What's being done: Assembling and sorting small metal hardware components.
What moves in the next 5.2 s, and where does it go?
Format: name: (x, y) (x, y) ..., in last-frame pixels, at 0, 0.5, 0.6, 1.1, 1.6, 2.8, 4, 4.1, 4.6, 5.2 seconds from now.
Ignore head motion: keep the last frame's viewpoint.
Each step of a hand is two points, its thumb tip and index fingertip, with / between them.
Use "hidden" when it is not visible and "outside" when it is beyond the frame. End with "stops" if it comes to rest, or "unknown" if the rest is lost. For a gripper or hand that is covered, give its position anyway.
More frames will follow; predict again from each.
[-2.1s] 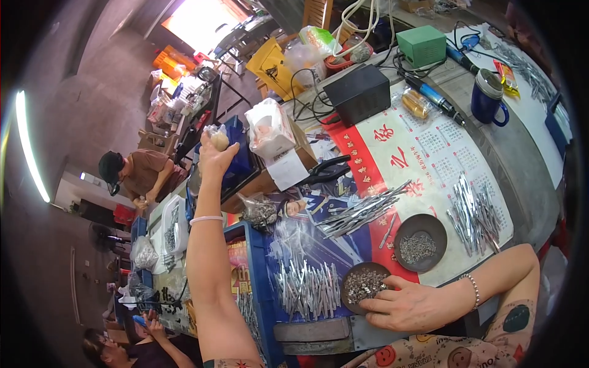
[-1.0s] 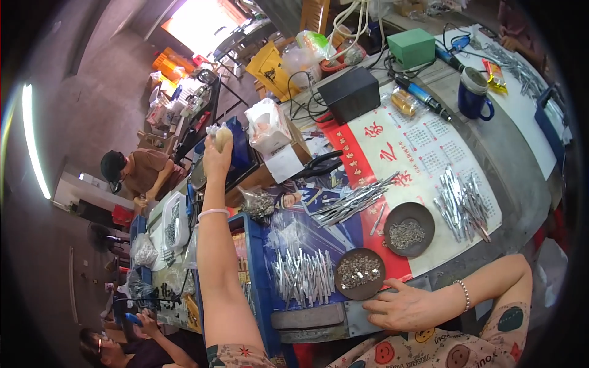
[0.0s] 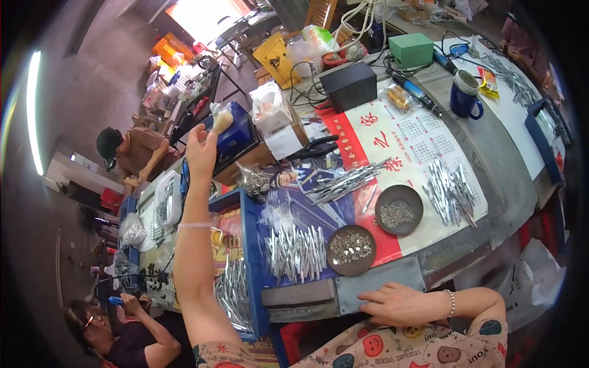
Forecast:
thin silver metal strip: (368, 201) (368, 201) (368, 201) (370, 193) hidden (367, 314) (365, 315) (360, 313) (365, 313) (369, 314)
left hand: (215, 131)/(205, 126) (325, 262)/(327, 252) (335, 260)/(337, 252) (364, 200)/(360, 199) (368, 190)/(360, 191) (365, 320)/(370, 314) (365, 318)/(371, 318) (359, 315)/(364, 315) (360, 316)/(367, 316) (364, 316)/(368, 319)
right hand: (377, 322)/(367, 310) (391, 308)/(389, 300) (403, 298)/(403, 290) (417, 286)/(420, 282) (419, 281)/(419, 278) (397, 262)/(398, 257) (405, 201)/(405, 205) (401, 238)/(400, 242) (380, 314)/(374, 311) (377, 315)/(374, 311)

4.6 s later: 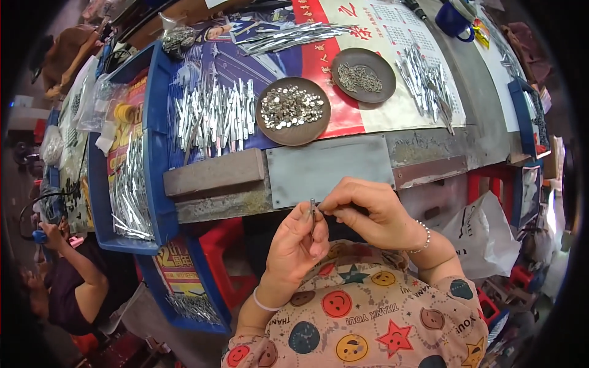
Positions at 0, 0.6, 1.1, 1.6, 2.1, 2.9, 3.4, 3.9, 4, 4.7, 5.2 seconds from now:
thin silver metal strip: (313, 208) (321, 210) (335, 205) (335, 211) (339, 213) (308, 189) (289, 117) (299, 68) (305, 72) (288, 69) (288, 69)
left hand: (305, 213)/(315, 214) (310, 214)/(317, 219) (327, 210)/(331, 217) (331, 216)/(334, 223) (333, 221)/(336, 226) (304, 196)/(302, 191) (285, 120)/(282, 118) (296, 67)/(290, 68) (296, 51)/(288, 47) outside unknown
right hand: (338, 212)/(330, 205) (333, 213)/(330, 203) (343, 208)/(338, 207) (343, 203)/(346, 201) (345, 211)/(347, 212) (374, 68)/(378, 67) (376, 71)/(376, 65) (388, 141)/(391, 133) (388, 156)/(393, 146) (380, 171)/(384, 163) outside

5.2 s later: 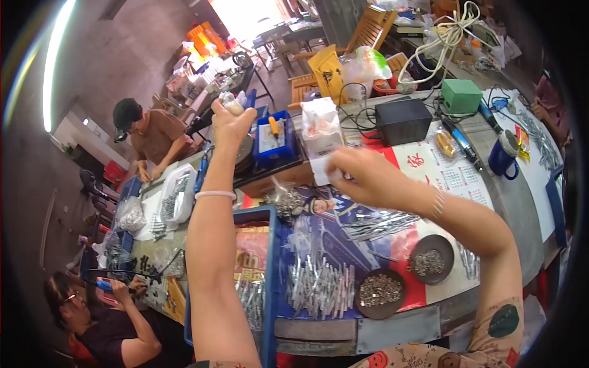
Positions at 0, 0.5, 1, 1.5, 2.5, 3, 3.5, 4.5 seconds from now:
cream-colored lump in clear plastic bag: (233, 105) (237, 120) (263, 118) (268, 122) (269, 116) (271, 122) (270, 122) (273, 129)
small yellow hand tool: (273, 126) (270, 120) (338, 156) (376, 248) (368, 270) (371, 273) (363, 281) (360, 304)
left hand: (255, 111)/(221, 99) (257, 124)/(226, 115) (285, 126)/(251, 111) (286, 132)/(253, 112) (287, 128)/(254, 107) (288, 135)/(255, 111) (290, 134)/(251, 113) (355, 302)/(355, 277)
right hand: (339, 179)/(339, 172) (274, 120)/(280, 113) (357, 165)/(352, 151) (394, 259)/(384, 243) (387, 281)/(379, 269) (386, 285)/(382, 272) (383, 291)/(376, 280) (372, 304)/(369, 291)

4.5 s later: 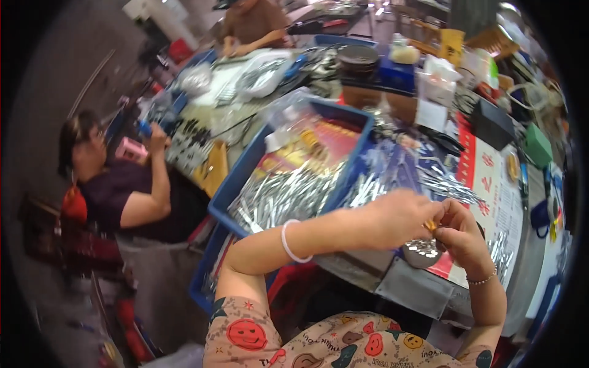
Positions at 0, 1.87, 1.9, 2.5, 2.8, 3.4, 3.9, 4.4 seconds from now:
thin silver metal strip: (436, 209) (436, 209) (436, 209) (435, 214) (442, 208) (440, 288) (425, 295) (418, 295)
left hand: (425, 223)/(436, 199) (384, 323)/(393, 319) (389, 319)/(397, 315) (430, 213)/(432, 206) (437, 206)/(436, 200) (431, 287)/(435, 282) (419, 296)/(425, 294) (397, 289)/(403, 287)
right hand: (435, 234)/(437, 220) (438, 318)/(438, 317) (444, 316)/(443, 316) (446, 298)/(449, 299) (446, 297)/(448, 298) (455, 292)/(454, 295) (459, 289)/(459, 290) (468, 247)/(472, 234)

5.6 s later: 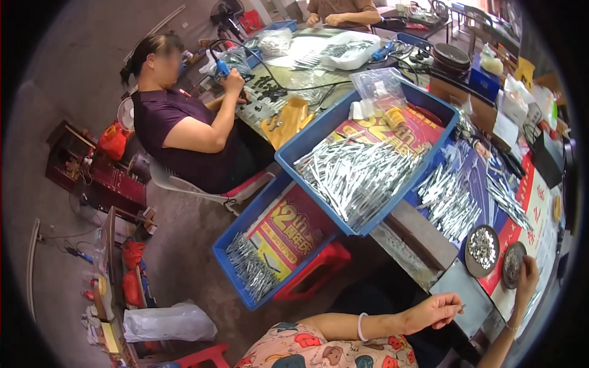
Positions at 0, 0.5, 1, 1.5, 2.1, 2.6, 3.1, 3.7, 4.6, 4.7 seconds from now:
thin silver metal strip: (462, 307) (455, 306) (454, 306) (458, 312) (461, 317) (461, 317) (463, 313) (472, 313) (473, 298) (473, 298)
left hand: (457, 308)/(460, 312) (454, 306)/(456, 312) (452, 307)/(455, 313) (457, 314)/(455, 319) (460, 318)/(458, 324) (459, 317)/(457, 322) (461, 314)/(461, 319) (468, 313)/(469, 318) (456, 293)/(460, 303) (456, 293)/(460, 303)
right hand: (525, 264)/(526, 259) (525, 261)/(524, 263) (525, 262)/(523, 265) (522, 273)/(519, 277) (514, 285)/(511, 290) (512, 285)/(509, 289) (500, 296)/(502, 300) (503, 293)/(502, 299) (471, 304)/(477, 297) (470, 303)/(477, 297)

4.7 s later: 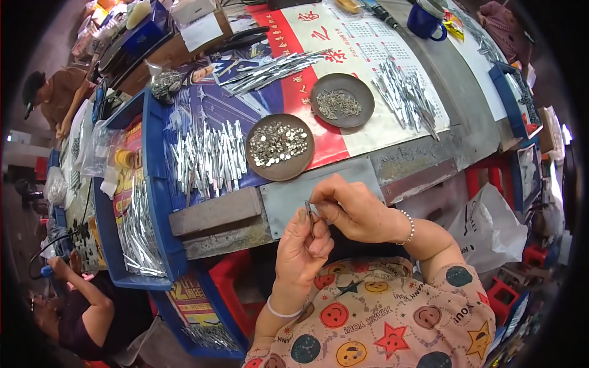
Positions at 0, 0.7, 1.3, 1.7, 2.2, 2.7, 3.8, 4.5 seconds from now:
thin silver metal strip: (308, 208) (300, 218) (314, 216) (343, 214) (344, 215) (338, 222) (357, 213) (335, 227)
left hand: (298, 213)/(313, 215) (305, 219)/(315, 220) (316, 221)/(321, 226) (339, 221)/(341, 229) (335, 219)/(338, 228) (333, 229)/(335, 236) (351, 218)/(352, 226) (331, 231)/(340, 220)
right hand: (321, 207)/(317, 196) (315, 221)/(310, 214) (324, 224)/(331, 217) (350, 210)/(351, 208) (348, 213)/(349, 210) (341, 223)/(341, 215) (360, 210)/(358, 209) (341, 225)/(333, 222)

